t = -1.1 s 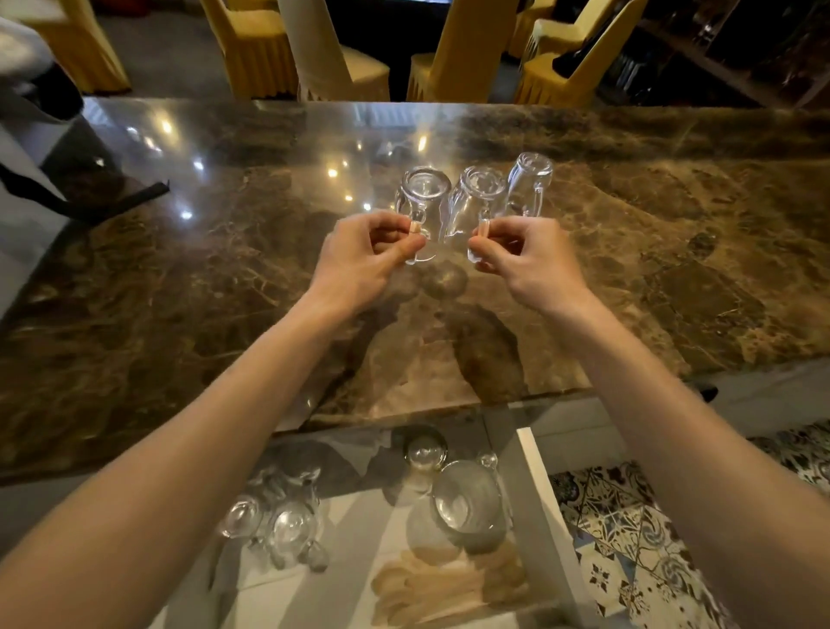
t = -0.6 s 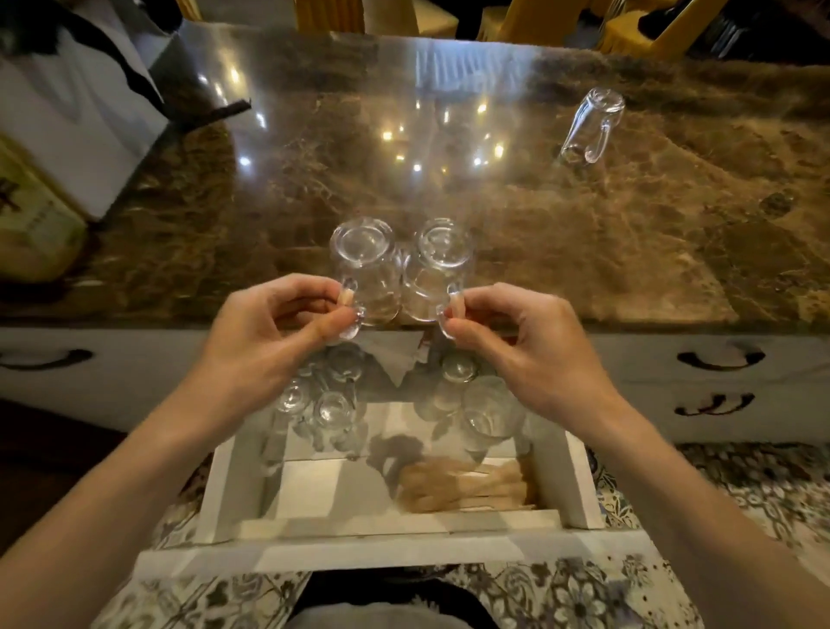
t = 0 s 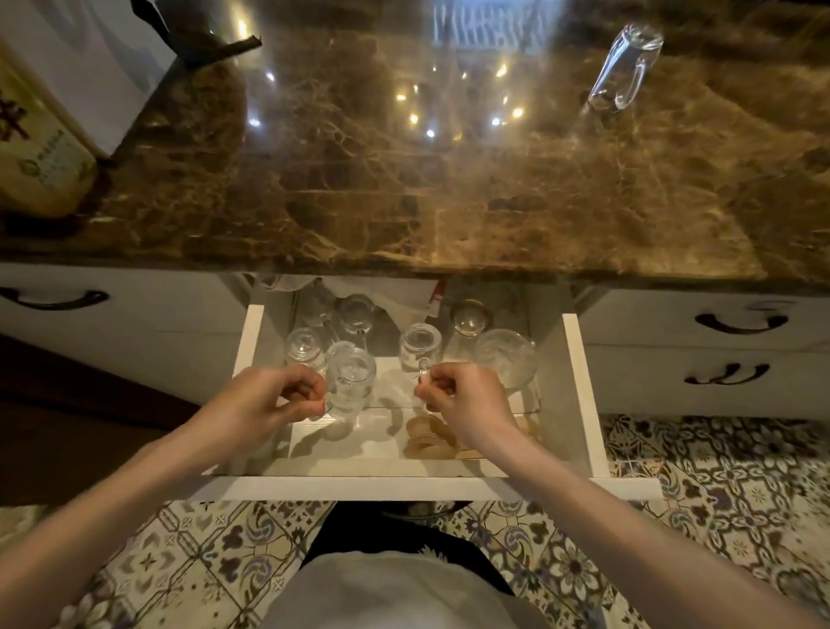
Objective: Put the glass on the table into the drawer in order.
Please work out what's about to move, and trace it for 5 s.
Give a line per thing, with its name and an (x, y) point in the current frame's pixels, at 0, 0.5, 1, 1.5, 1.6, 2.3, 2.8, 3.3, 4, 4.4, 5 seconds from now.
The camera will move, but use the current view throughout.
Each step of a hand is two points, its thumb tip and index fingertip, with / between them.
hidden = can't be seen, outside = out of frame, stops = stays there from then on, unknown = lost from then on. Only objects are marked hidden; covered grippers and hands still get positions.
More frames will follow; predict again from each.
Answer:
small clear glass mug: (349, 377) (353, 409) (336, 422) stops
small clear glass mug: (420, 348) (388, 335) stops
small clear glass mug: (625, 69) (625, 69) (625, 69) (625, 69) (625, 69) (623, 66) (624, 71) (532, 134) (395, 376) (383, 408) (360, 419)
left hand: (326, 410)/(330, 401) (316, 419)/(322, 424) (300, 410)/(308, 403) (372, 340)/(370, 319) (403, 255)/(404, 246) (402, 180)/(371, 151) (402, 181)/(372, 150) (405, 179)/(374, 146) stops
right hand: (416, 387)/(420, 398) (389, 369)/(391, 374) (386, 371)/(387, 370) (414, 342)/(427, 353) (442, 275)/(448, 289) (625, 72)/(637, 76) (622, 84)/(620, 88) (560, 184)/(555, 165) (419, 426)/(418, 419) (417, 431)/(427, 434) (399, 429)/(391, 426)

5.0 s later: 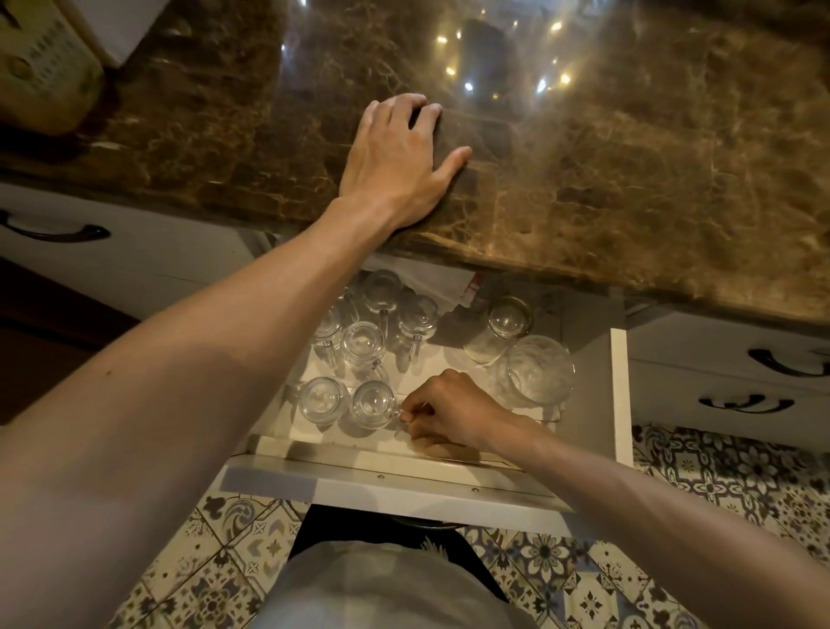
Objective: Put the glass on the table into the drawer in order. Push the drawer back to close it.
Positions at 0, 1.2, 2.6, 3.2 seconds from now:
white drawer with black handle: (425, 402) (425, 402) (450, 342) (447, 310)
right hand: (412, 423)/(404, 418) (504, 563)/(484, 572) (450, 399)/(441, 415) (468, 339)/(450, 331)

